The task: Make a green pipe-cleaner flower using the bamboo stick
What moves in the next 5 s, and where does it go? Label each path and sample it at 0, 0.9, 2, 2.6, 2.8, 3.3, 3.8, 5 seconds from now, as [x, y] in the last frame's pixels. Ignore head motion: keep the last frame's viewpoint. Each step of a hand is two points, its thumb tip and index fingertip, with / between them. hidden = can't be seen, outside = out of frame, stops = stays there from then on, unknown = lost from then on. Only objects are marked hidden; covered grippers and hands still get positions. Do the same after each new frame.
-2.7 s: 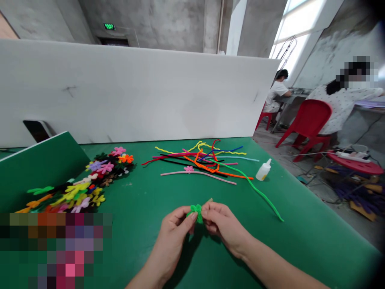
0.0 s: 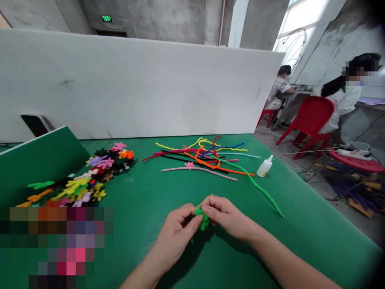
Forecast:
green pipe-cleaner flower: [202, 218] [200, 214] [199, 206] [202, 207] [202, 208] [201, 210] [198, 205] [199, 207]
left hand: [205, 215]/[207, 225] [197, 209]/[201, 219] [195, 217]/[202, 213] [199, 220]/[204, 217] [200, 215]/[202, 222] [199, 209]/[200, 212] [193, 216]/[201, 211] [198, 210]/[200, 209]
right hand: [203, 206]/[207, 218] [205, 209]/[202, 211] [204, 212]/[200, 212] [207, 211]/[203, 215] [208, 210]/[206, 217] [206, 209]/[203, 213] [201, 210]/[205, 220] [208, 210]/[204, 212]

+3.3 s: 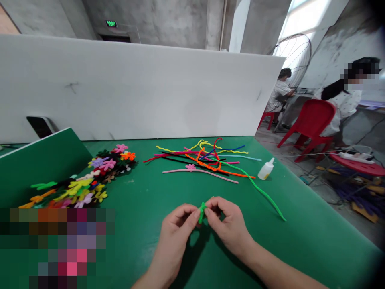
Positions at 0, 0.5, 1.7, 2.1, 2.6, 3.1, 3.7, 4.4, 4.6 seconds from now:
left hand: [200, 212]/[201, 215] [194, 218]/[202, 214] [199, 212]/[201, 211] [195, 219]/[202, 214] [195, 220]/[202, 214] [199, 223]/[206, 220] [199, 212]/[202, 216] [202, 219]/[204, 216] [199, 218]/[203, 221]
right hand: [207, 211]/[205, 216] [203, 212]/[206, 223] [209, 212]/[205, 214] [206, 212]/[202, 214] [208, 216]/[206, 219] [210, 218]/[210, 223] [204, 210]/[204, 216] [203, 211]/[205, 221] [204, 213]/[209, 220]

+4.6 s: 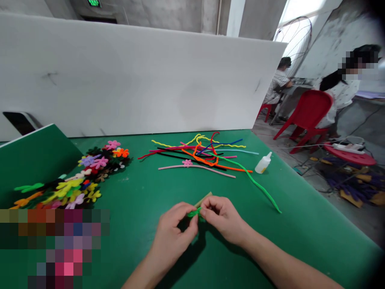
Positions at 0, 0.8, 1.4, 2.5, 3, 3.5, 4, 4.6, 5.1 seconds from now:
green pipe-cleaner flower: [196, 214] [196, 210] [198, 211] [202, 221] stops
left hand: [196, 216]/[200, 218] [196, 216]/[200, 215] [197, 212]/[197, 217] [196, 215]/[204, 215] [198, 221]/[203, 226] [195, 219]/[201, 221] [196, 220]/[200, 227] [195, 222]/[201, 227] [194, 226]/[200, 225]
right hand: [201, 211]/[206, 218] [201, 213]/[201, 217] [207, 204]/[203, 201] [203, 211]/[203, 215] [204, 213]/[202, 219] [201, 207]/[201, 215] [203, 215]/[200, 219] [201, 211]/[200, 220] [202, 210]/[202, 220]

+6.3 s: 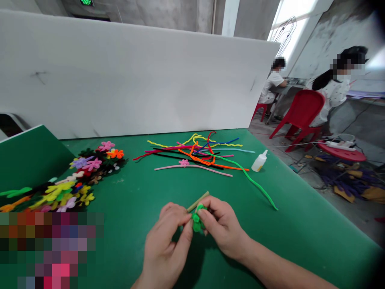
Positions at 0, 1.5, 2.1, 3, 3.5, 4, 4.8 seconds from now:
green pipe-cleaner flower: [198, 219] [194, 210] [195, 211] [195, 222] [194, 219] stops
left hand: [191, 222]/[196, 226] [194, 208]/[193, 219] [196, 212]/[199, 222] [198, 218]/[199, 228] [198, 218]/[199, 226] [192, 210]/[195, 224] [194, 212]/[192, 229]
right hand: [199, 212]/[198, 220] [199, 201]/[200, 212] [197, 206]/[203, 216] [199, 215]/[197, 220] [199, 213]/[198, 216] [200, 212]/[198, 217] [198, 215]/[195, 216]

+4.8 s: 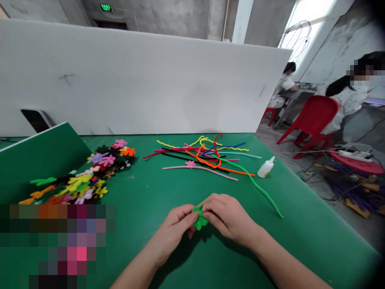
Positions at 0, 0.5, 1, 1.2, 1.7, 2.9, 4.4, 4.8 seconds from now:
green pipe-cleaner flower: [200, 218] [200, 219] [206, 222] [208, 223] [199, 212] [196, 206] [198, 214] [198, 215]
left hand: [200, 211]/[198, 228] [201, 213]/[199, 228] [204, 226]/[205, 236] [204, 227]/[206, 238] [199, 209]/[195, 225] [198, 208]/[198, 219] stops
right hand: [204, 215]/[201, 216] [205, 217]/[203, 222] [208, 218]/[213, 225] [212, 225]/[215, 225] [207, 215]/[200, 208] [202, 211]/[204, 214] [200, 218]/[198, 212] [203, 212]/[201, 215]

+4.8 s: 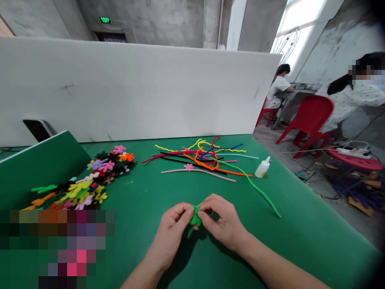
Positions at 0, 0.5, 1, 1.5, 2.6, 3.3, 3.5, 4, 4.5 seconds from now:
left hand: [196, 210]/[198, 220] [196, 208]/[199, 218] [198, 213]/[201, 223] [197, 211]/[201, 223] [196, 213]/[197, 231] [200, 215]/[196, 227] [200, 217]/[198, 228] [196, 223]/[202, 230] [189, 218]/[201, 209]
right hand: [201, 213]/[198, 217] [201, 213]/[198, 216] [202, 211]/[197, 213] [201, 215]/[195, 214] [198, 209]/[199, 214] [201, 215]/[198, 214] [202, 216]/[200, 218] [201, 213]/[206, 219] [199, 212]/[194, 208]

